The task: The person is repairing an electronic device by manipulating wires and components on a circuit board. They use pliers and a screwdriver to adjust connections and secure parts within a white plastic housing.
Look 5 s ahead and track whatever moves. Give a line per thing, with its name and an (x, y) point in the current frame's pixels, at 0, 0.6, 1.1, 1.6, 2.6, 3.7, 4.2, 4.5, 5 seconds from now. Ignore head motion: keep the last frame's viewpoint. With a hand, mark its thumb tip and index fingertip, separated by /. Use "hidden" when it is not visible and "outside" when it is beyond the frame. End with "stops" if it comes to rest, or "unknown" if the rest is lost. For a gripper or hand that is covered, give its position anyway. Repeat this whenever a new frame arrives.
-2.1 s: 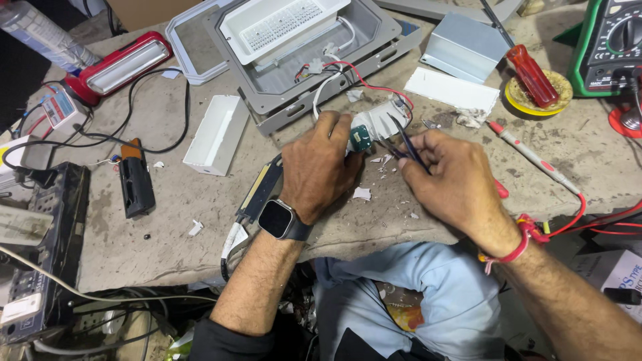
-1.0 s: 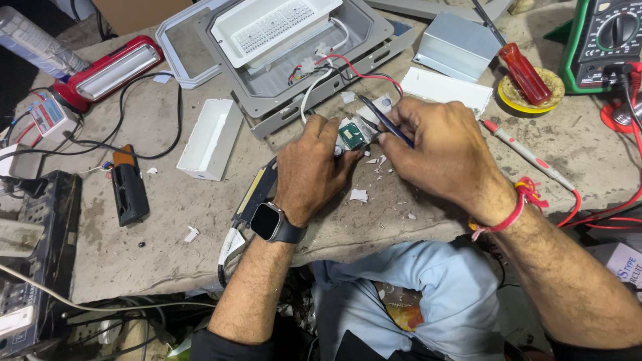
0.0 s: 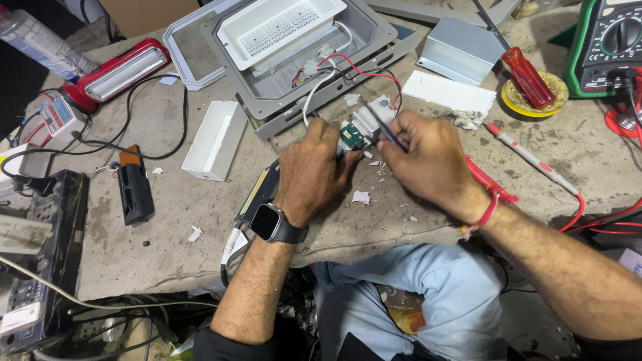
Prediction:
white-coated green circuit board: (365, 124) (367, 127) (368, 128) (370, 128) (370, 142) (366, 127) (362, 132) (360, 133) (358, 140)
blue-handled cutting pliers: (387, 132) (399, 151) (388, 144) (394, 161) (520, 136) (484, 136) stops
red-handled scalpel: (480, 178) (480, 178) (480, 178) (480, 178) (480, 178) (411, 182) (412, 180) (421, 169) (460, 115)
left hand: (359, 159)/(336, 128) (360, 157)/(344, 128) (362, 160)/(341, 126) (364, 158)/(343, 128) (339, 160)/(348, 123) (332, 123)/(333, 121) (331, 121)/(334, 112) (331, 128)/(337, 122) (321, 146)/(339, 120)
right hand: (382, 141)/(388, 142) (396, 161)/(405, 152) (381, 150)/(391, 144) (390, 170)/(400, 160) (506, 144)/(525, 127) (459, 170)/(473, 168) (471, 163)/(483, 169) (484, 157)/(489, 167) (558, 99)/(571, 90)

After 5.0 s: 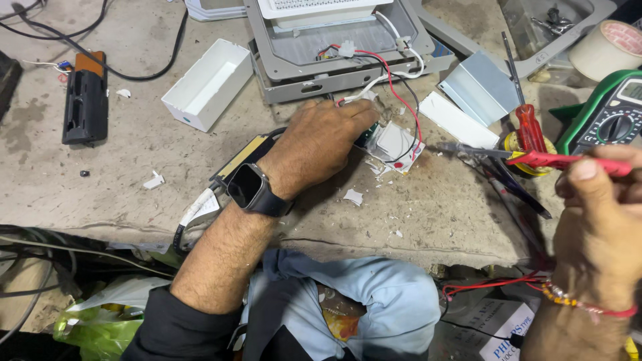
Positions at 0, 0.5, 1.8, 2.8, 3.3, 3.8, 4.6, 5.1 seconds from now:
white-coated green circuit board: (386, 142) (388, 140) (387, 162) (380, 174) (389, 173) stops
red-handled scalpel: (532, 158) (510, 65) (434, 179) (412, 214) (412, 198) (405, 180) (430, 175) (407, 163)
left hand: (344, 133)/(374, 113) (351, 133)/(377, 111) (371, 138)/(394, 129) (358, 181)/(378, 143) (359, 193)/(382, 126) (365, 191)/(385, 122) (360, 190)/(381, 131) (357, 188)/(377, 124)
right hand: (590, 173)/(599, 169) (562, 38)/(555, 34) (461, 212)/(465, 193) (433, 227)/(431, 208) (436, 221)/(441, 205) (427, 215)/(428, 198) (451, 179)/(458, 175) (439, 176)/(451, 162)

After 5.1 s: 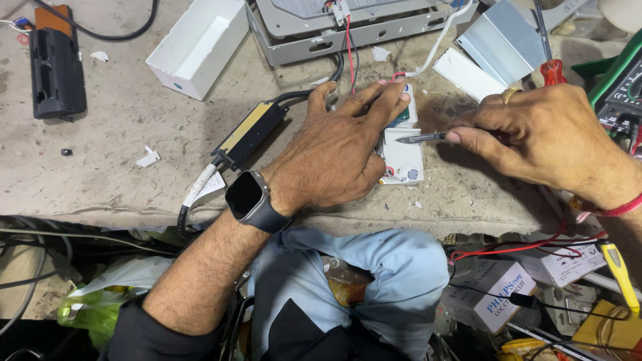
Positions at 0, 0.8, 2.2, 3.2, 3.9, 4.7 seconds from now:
red-handled scalpel: (439, 136) hidden (436, 122) (431, 157) (429, 165) (489, 178)
left hand: (369, 163)/(393, 88) (371, 162)/(390, 78) (386, 181)/(393, 81) (385, 190)/(399, 79) (387, 203)/(402, 105) (404, 199)/(402, 94)
right hand: (460, 146)/(473, 129) (462, 165)/(459, 132) (465, 135)/(455, 116) (464, 187)/(448, 162) (464, 205)/(444, 171) (495, 203)/(498, 170)

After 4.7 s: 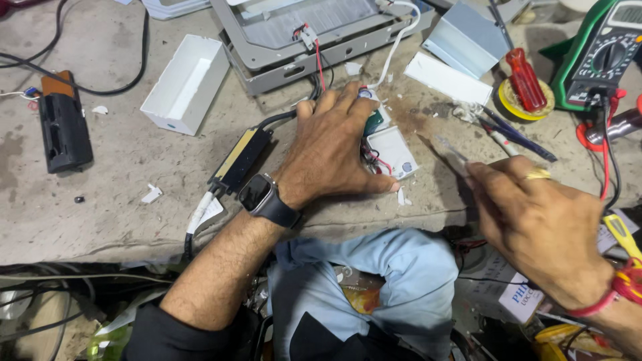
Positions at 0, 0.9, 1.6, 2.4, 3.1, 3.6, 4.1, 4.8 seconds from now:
red-handled scalpel: (459, 162) (437, 171) (415, 156) (414, 156) (437, 153) (411, 154) (424, 150) (426, 114)
left hand: (391, 195)/(372, 102) (399, 188)/(375, 102) (397, 177)/(374, 108) (397, 180)/(375, 108) (397, 184)/(376, 106) (398, 183)/(376, 107) (396, 186)/(379, 105) (381, 181)/(374, 113)
right hand: (470, 184)/(465, 154) (444, 193)/(438, 165) (420, 183)/(418, 157) (416, 185)/(416, 155) (443, 174)/(436, 146) (422, 183)/(413, 155) (436, 171)/(427, 145) (463, 123)/(443, 108)

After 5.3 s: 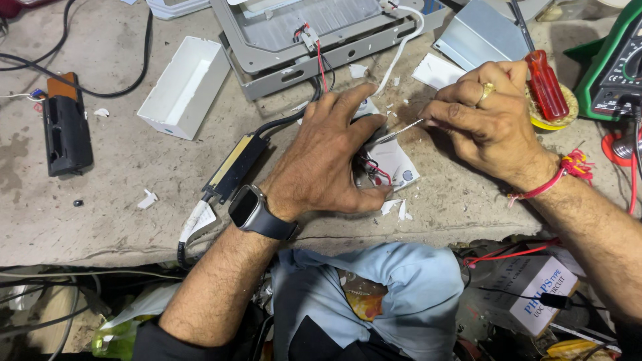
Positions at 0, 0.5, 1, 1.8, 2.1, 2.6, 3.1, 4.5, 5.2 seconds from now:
red-handled scalpel: (415, 124) (416, 125) (424, 126) (400, 131) (416, 138) (419, 126) (415, 132) (432, 162) (431, 141)
left hand: (377, 197)/(378, 121) (375, 198)/(377, 123) (371, 198)/(379, 121) (367, 195)/(382, 119) (369, 197)/(384, 120) (370, 195)/(381, 120) (367, 199)/(380, 125) (383, 197)/(385, 127) (382, 196)/(373, 66)
right hand: (432, 121)/(428, 114) (426, 128)/(425, 115) (438, 129)/(436, 118) (411, 135)/(408, 123) (444, 138)/(430, 127) (444, 134)/(436, 120) (424, 137)/(426, 123) (443, 174)/(439, 158) (447, 150)/(443, 137)

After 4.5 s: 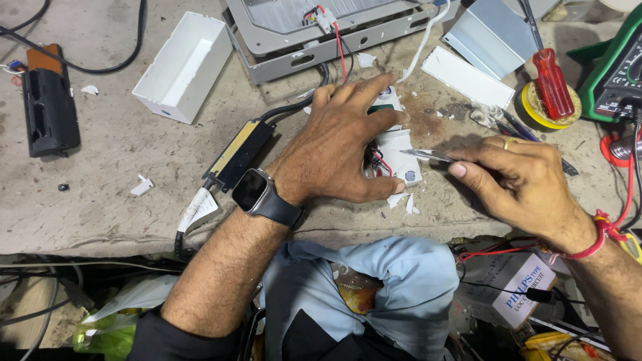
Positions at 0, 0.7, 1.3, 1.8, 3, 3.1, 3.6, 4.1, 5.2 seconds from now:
red-handled scalpel: (443, 158) (444, 136) (435, 151) (433, 149) (438, 149) (437, 148) (427, 150) (425, 152) (437, 158)
left hand: (392, 192)/(398, 119) (390, 190)/(395, 53) (391, 192)/(393, 52) (394, 186)/(396, 43) (395, 193)/(385, 56) (393, 192)/(382, 54) (391, 195)/(385, 50) (393, 194)/(376, 44) (395, 194)/(373, 43)
right hand: (454, 170)/(450, 155) (459, 147)/(456, 133) (454, 162)/(450, 150) (440, 161)/(435, 145) (445, 162)/(444, 145) (444, 161)/(443, 144) (431, 161)/(426, 146) (438, 161)/(435, 152) (443, 175)/(445, 150)

